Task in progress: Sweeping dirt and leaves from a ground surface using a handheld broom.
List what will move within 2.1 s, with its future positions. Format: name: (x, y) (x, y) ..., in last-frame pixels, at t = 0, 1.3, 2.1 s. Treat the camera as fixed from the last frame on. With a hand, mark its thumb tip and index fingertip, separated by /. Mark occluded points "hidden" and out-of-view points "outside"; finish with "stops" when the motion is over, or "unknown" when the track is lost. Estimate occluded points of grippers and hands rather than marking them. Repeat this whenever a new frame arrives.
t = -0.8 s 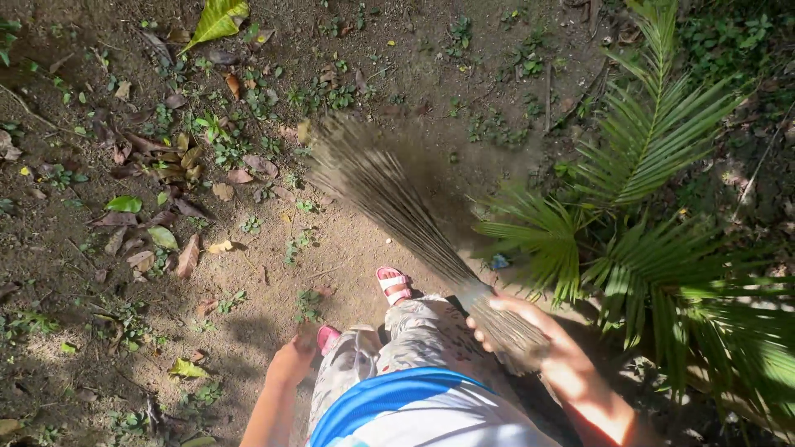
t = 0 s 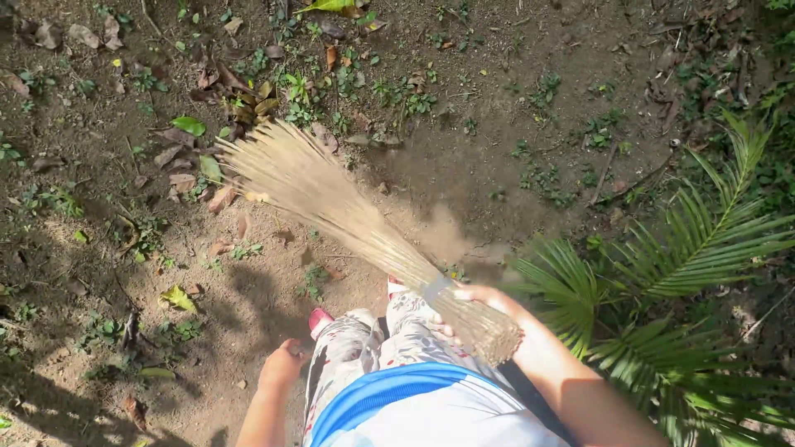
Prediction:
stick broom: (370, 238) (362, 239) (216, 295)
left hand: (305, 353)/(297, 338) (245, 370)/(241, 353) (207, 389)/(206, 373)
right hand: (459, 294)/(439, 290) (370, 283)/(381, 267) (287, 350)/(282, 340)

